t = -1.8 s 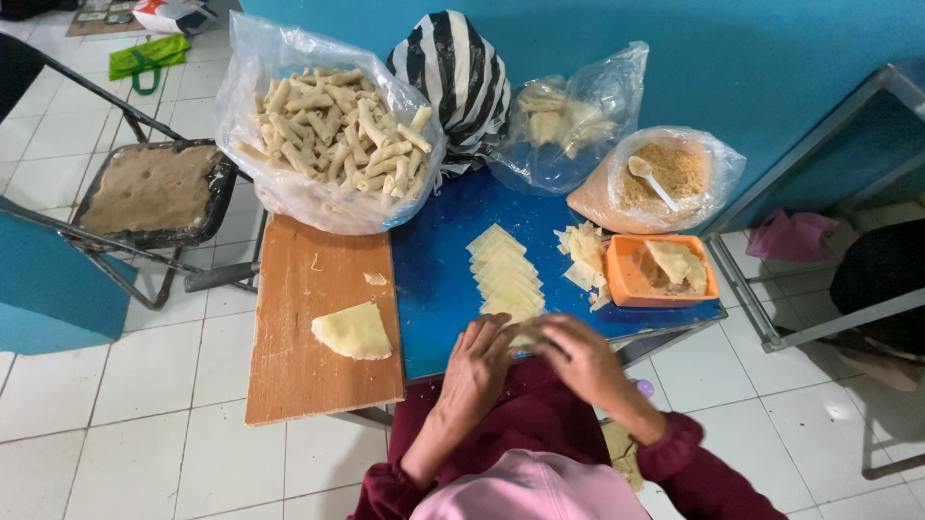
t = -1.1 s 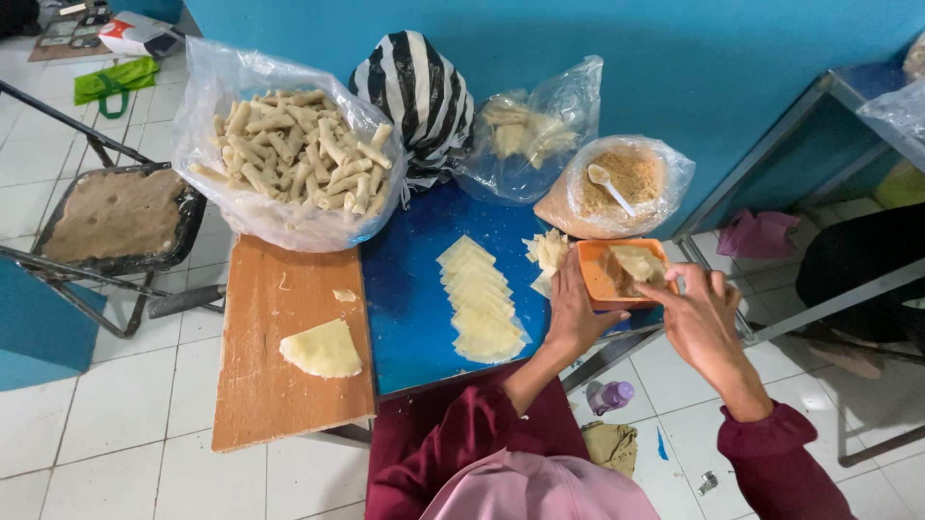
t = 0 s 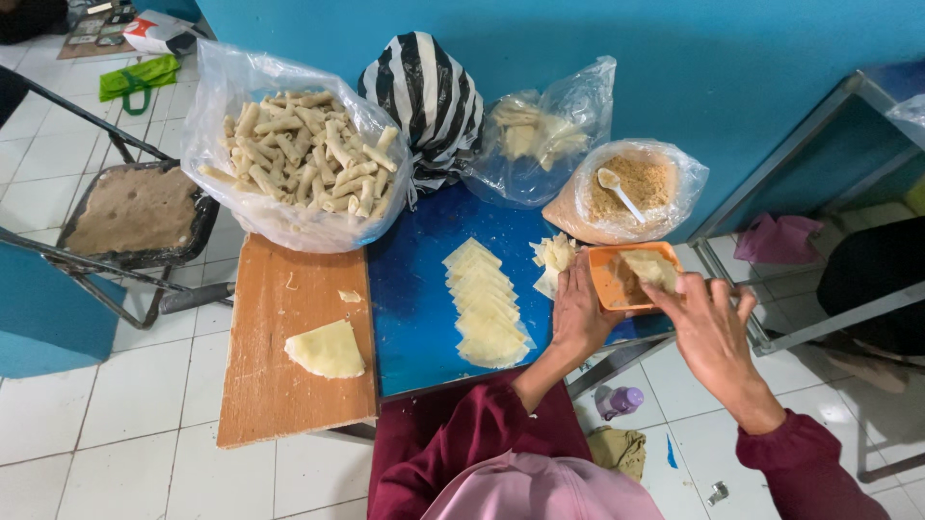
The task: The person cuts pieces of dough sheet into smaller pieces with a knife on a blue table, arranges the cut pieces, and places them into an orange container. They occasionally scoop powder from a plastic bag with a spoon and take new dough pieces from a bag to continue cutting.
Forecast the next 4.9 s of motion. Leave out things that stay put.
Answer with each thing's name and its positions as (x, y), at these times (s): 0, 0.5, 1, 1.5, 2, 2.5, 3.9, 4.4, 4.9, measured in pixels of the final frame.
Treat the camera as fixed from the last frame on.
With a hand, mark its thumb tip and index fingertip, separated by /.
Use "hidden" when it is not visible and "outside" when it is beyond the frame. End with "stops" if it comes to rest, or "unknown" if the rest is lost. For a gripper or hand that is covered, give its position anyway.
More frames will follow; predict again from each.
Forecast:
orange plastic container: (633, 277) (647, 290) (651, 296) (647, 291) (637, 277) stops
left hand: (637, 312)/(583, 239) (615, 315)/(594, 256) (603, 324)/(601, 265) (619, 316)/(597, 258) (630, 315)/(584, 247) (460, 347)/(466, 318) (495, 364)/(479, 323) (496, 366)/(476, 323) (508, 367)/(479, 315)
right hand: (691, 312)/(649, 290) (693, 328)/(671, 307) (674, 341)/(655, 317) (653, 351)/(623, 312) (647, 336)/(619, 299) (552, 350)/(511, 317) (614, 317)/(616, 305) (570, 334)/(513, 327) (548, 321)/(492, 307)

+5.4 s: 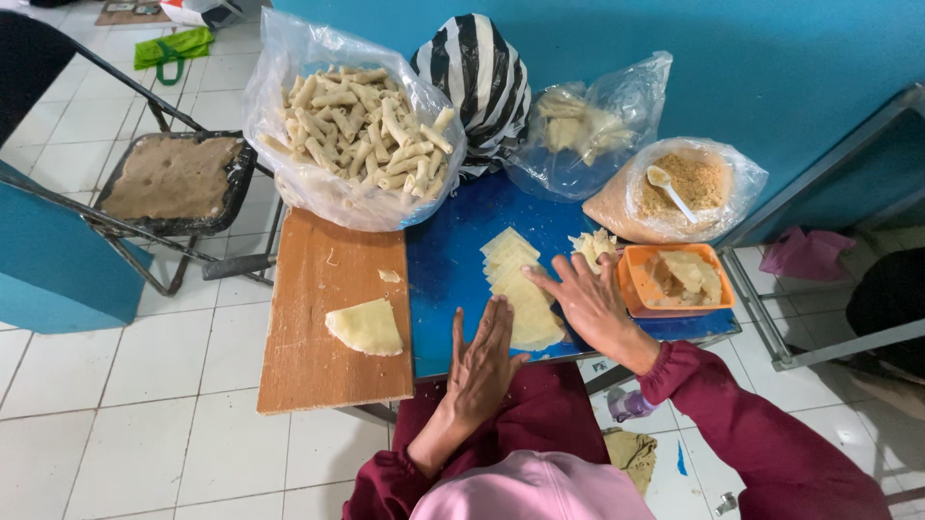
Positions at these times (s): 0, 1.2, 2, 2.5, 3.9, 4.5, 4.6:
left hand: (526, 357)/(507, 306) (519, 303)/(507, 289) (524, 304)/(507, 285) (524, 305)/(507, 287) (518, 347)/(503, 305) (522, 360)/(503, 314) (522, 363)/(506, 317)
right hand: (570, 285)/(523, 264) (562, 279)/(511, 256) (544, 247)/(506, 222) (551, 244)/(496, 232) (563, 325)/(529, 294) (566, 357)/(547, 319) (556, 360)/(539, 321)

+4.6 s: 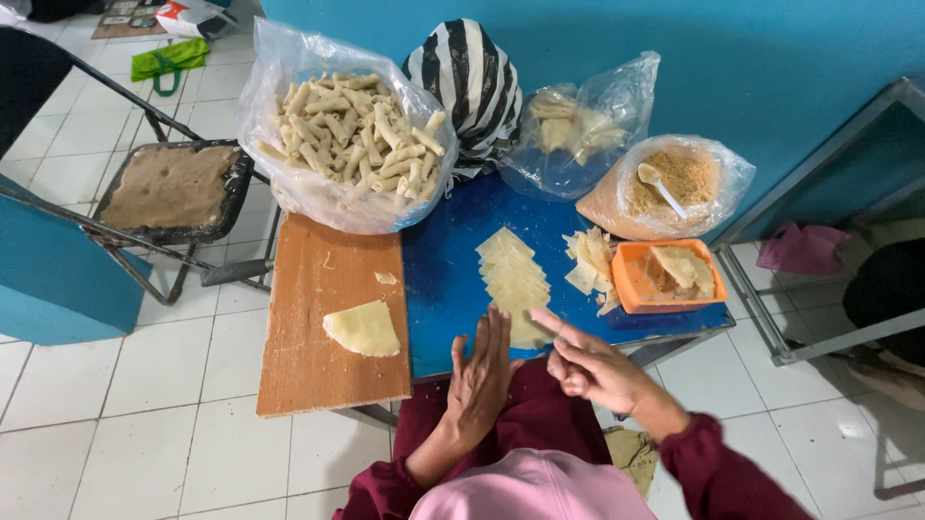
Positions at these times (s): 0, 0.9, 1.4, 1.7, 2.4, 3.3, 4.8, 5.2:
white plastic spoon: (659, 188) (659, 188) (665, 198) (672, 205) (634, 256) (550, 331) (670, 205) (670, 205)
left hand: (520, 363)/(503, 317) (516, 333)/(507, 324) (513, 337)/(503, 329) (509, 340)/(500, 332) (510, 336)/(505, 335) (507, 340)/(501, 319) (526, 355)/(519, 322) (524, 349)/(523, 322)
right hand: (554, 359)/(536, 320) (638, 276)/(630, 259) (677, 214)/(681, 189) (700, 218)/(692, 205) (664, 273)/(652, 254) (603, 351)/(587, 332) (555, 331)/(561, 321) (543, 345)/(543, 315)

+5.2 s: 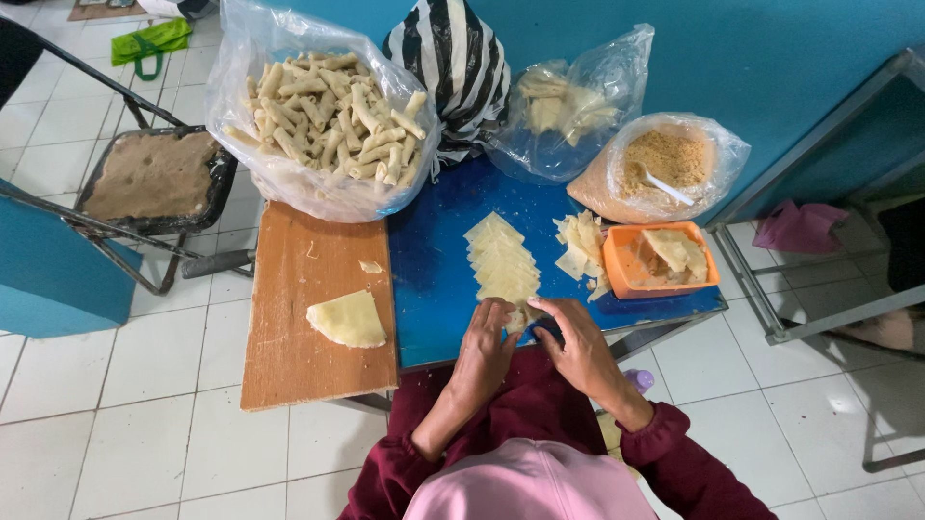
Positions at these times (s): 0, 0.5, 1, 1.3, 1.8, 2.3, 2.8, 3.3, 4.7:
white plastic spoon: (663, 186) (663, 186) (663, 186) (663, 186) (663, 186) (663, 186) (663, 186) hidden (560, 276)
thin dough wrapper: (520, 316) (519, 318) (519, 314) (516, 317) (516, 311) (523, 286) (511, 243) hidden hidden
left hand: (516, 335)/(515, 308) (517, 337)/(516, 310) (504, 312)/(508, 311) (514, 325)/(511, 315) (501, 306)/(503, 307) (499, 337)/(507, 312) (506, 336)/(511, 310) (507, 336)/(510, 315) (488, 315)/(480, 313)
right hand: (535, 331)/(535, 300) (534, 331)/(528, 299) (528, 311)/(525, 303) (524, 321)/(526, 311) (528, 310)/(524, 301) (542, 298)/(509, 270) (508, 246)/(505, 201) (637, 136)/(630, 119) (601, 287)/(591, 278)

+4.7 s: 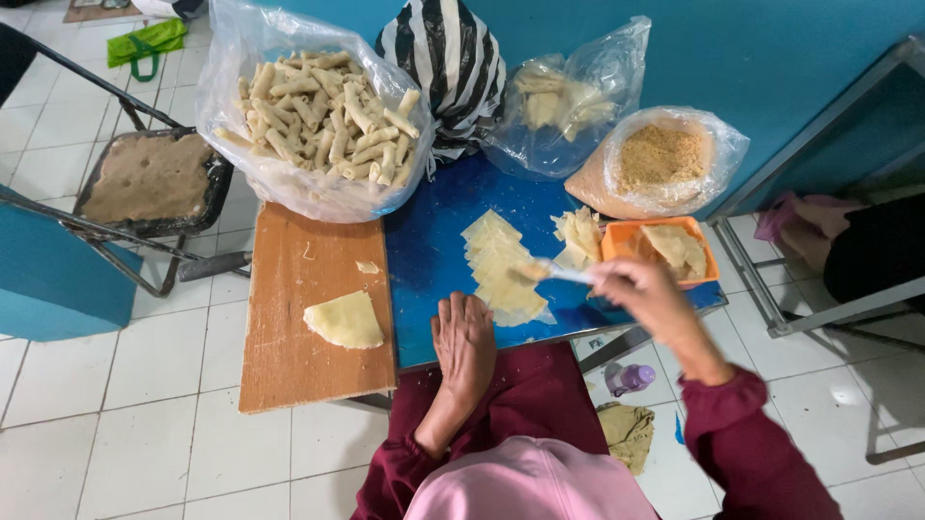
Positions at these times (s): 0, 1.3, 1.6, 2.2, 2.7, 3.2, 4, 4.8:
white plastic spoon: (559, 273) (656, 173) stops
thin dough wrapper: (515, 305) (518, 304) (522, 303) (516, 303) (513, 303) (513, 298) (510, 290) (514, 272)
left hand: (488, 313)/(479, 311) (505, 323)/(504, 300) (500, 312)/(502, 298) (508, 315)/(508, 306) (506, 303)/(506, 299) (505, 300)/(504, 295) (500, 298)/(499, 288) (503, 321)/(508, 297)
right hand: (600, 283)/(590, 274) (658, 191)/(663, 164) (547, 328)/(548, 315) (527, 307)/(525, 298) (520, 306)/(520, 295) (519, 297)/(516, 289) (526, 301)/(514, 279) (511, 274)/(486, 240)

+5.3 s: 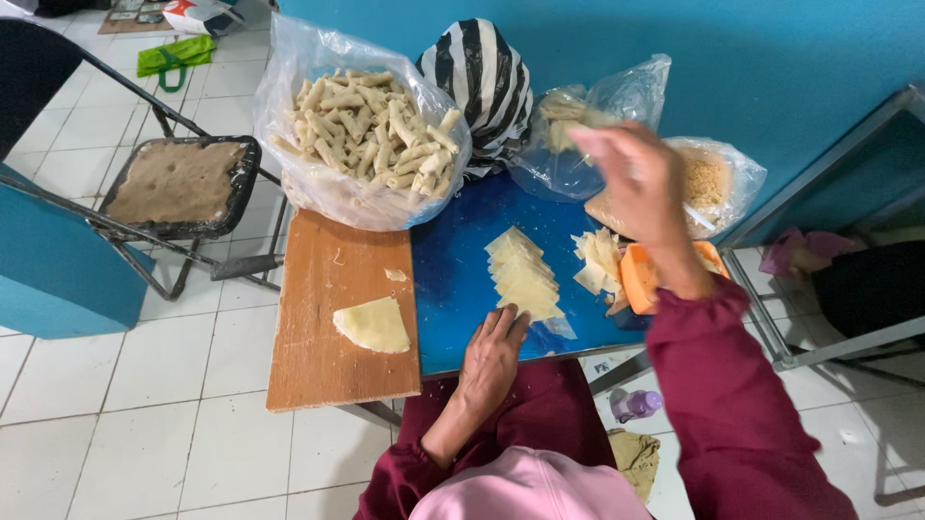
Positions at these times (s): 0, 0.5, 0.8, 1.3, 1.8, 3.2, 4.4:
white plastic spoon: (697, 215) (684, 200) (679, 207) (677, 201) (563, 292) (664, 215) (665, 220)
thin dough wrapper: (578, 137) (431, 264) (440, 268) (455, 273) hidden hidden hidden
left hand: (519, 337)/(523, 312) (516, 331)/(519, 313) (451, 293)/(450, 255) (464, 287)/(473, 265) (415, 187)/(391, 160) (505, 307)/(506, 296) (521, 320)/(515, 295)
right hand: (592, 145)/(579, 132) (704, 215)/(701, 206) (695, 215)/(689, 206) (707, 217)/(705, 206) (594, 303)/(586, 294) (609, 266)/(601, 248) (547, 324)/(540, 310)

